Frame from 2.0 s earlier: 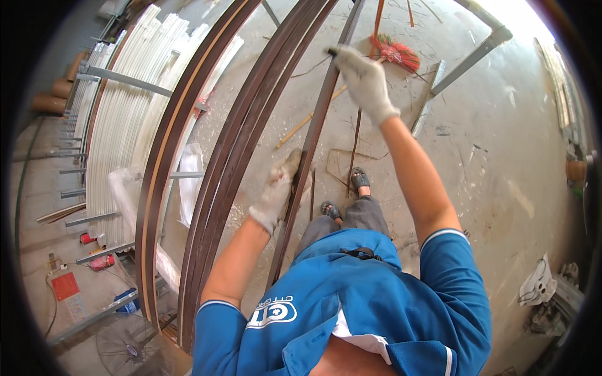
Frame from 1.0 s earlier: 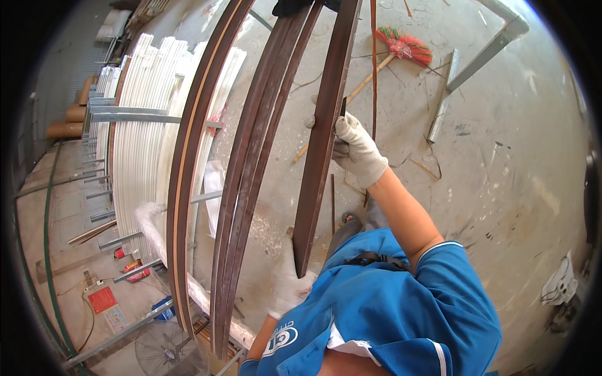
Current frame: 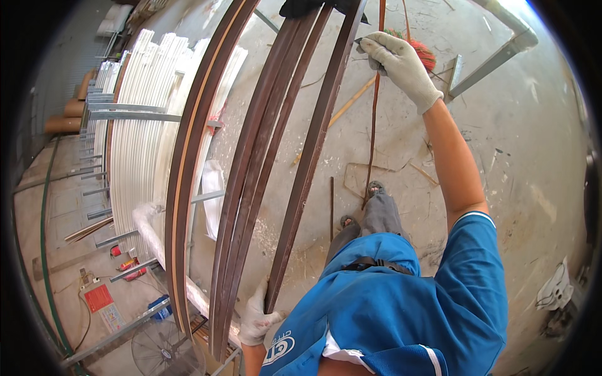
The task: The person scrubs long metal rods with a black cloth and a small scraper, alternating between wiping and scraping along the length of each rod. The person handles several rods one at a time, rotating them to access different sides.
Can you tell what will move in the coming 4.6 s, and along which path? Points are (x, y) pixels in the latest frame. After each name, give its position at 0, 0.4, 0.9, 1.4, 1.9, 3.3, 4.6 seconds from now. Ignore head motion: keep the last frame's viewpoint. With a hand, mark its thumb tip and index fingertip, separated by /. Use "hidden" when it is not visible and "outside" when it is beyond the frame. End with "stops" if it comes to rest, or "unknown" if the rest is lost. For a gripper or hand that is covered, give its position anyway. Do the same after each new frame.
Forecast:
long dark brown rod: (318, 127) (319, 128) (320, 131) (322, 138) (317, 139) (313, 148) (317, 155)
small black scraper: (362, 43) (355, 53) (368, 57) (385, 47) (376, 128) (380, 75) (382, 86)
left hand: (288, 315)/(270, 279) (289, 315)/(270, 275) (287, 312)/(272, 277) (286, 302)/(272, 270) (285, 301)/(271, 266) (284, 295)/(267, 265) (294, 296)/(276, 268)
right hand: (364, 44)/(357, 48) (354, 53)/(349, 50) (358, 57)/(354, 58) (363, 60)/(358, 62) (353, 124)/(348, 119) (354, 89)/(348, 88) (356, 91)/(354, 93)

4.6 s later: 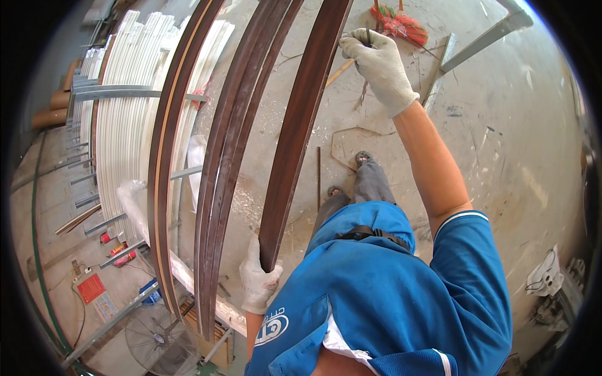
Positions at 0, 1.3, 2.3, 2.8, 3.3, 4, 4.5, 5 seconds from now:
long dark brown rod: (301, 111) (299, 130) (306, 126) (304, 125) (308, 121) stops
small black scraper: (368, 37) (335, 142) (359, 77) (351, 76) (363, 53) (357, 12) (358, 25) (359, 39)
left hand: (278, 262)/(259, 232) (277, 261)/(258, 230) (279, 259)/(263, 228) (279, 260)/(266, 228) (285, 263)/(271, 228) (287, 272)/(271, 236) (283, 277)/(276, 239) (285, 279)/(277, 242)
right hand: (341, 41)/(339, 44) (311, 146)/(312, 143) (328, 82)/(327, 85) (326, 78)/(326, 85) (322, 58)/(329, 67) (361, 19)/(355, 17) (339, 62)/(320, 43) (334, 103)/(301, 91)

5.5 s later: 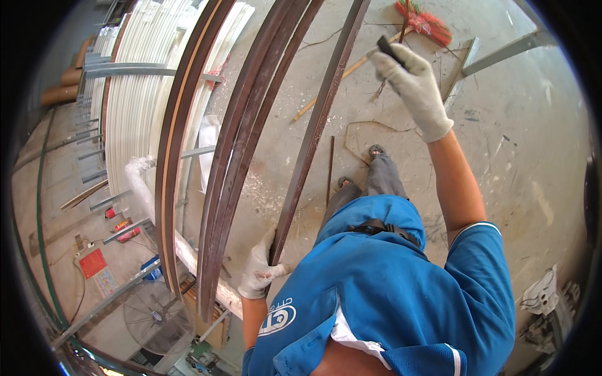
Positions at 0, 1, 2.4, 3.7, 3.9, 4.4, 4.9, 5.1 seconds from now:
long dark brown rod: (322, 108) (346, 84) (349, 99) (358, 151) (360, 137) (352, 149) (343, 136) (342, 133)
small black scraper: (388, 50) (354, 132) hidden hidden hidden hidden hidden hidden
black cloth: hidden outside (337, 44) (346, 142) (357, 78) (353, 129) (362, 91) (362, 72)
left hand: (291, 269)/(280, 230) (303, 259)/(296, 230) (301, 259)/(307, 250) (322, 258)/(316, 247) (324, 255)/(318, 243) (327, 250)/(320, 236) (330, 246)/(322, 231) (333, 240)/(325, 224)
right hand: (372, 57)/(367, 53) (337, 137)/(342, 127) (342, 52)/(346, 47) (336, 113)/(340, 95) (358, 99)/(371, 87) (359, 130)/(365, 114) (366, 88)/(365, 75) (366, 89)/(363, 71)

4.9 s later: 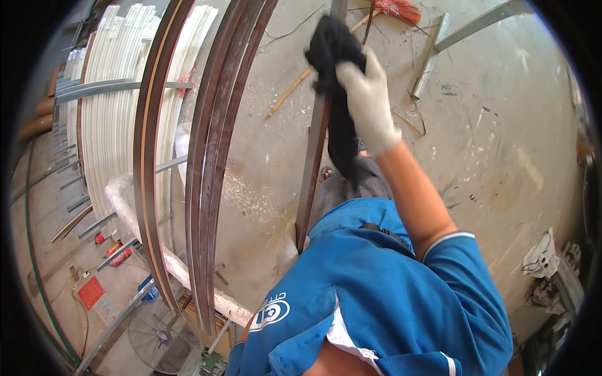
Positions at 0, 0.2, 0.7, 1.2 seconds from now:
long dark brown rod: (319, 122) (318, 119) (321, 112) (330, 104)
black cloth: (334, 70) (332, 51) (358, 47) (363, 67)
left hand: (322, 239)/(311, 225) (324, 232)/(312, 217) (332, 199)/(315, 179) (336, 199)/(322, 184)
right hand: (338, 66)/(335, 54) (338, 67)/(333, 51) (358, 56)/(349, 43) (365, 77)/(355, 56)

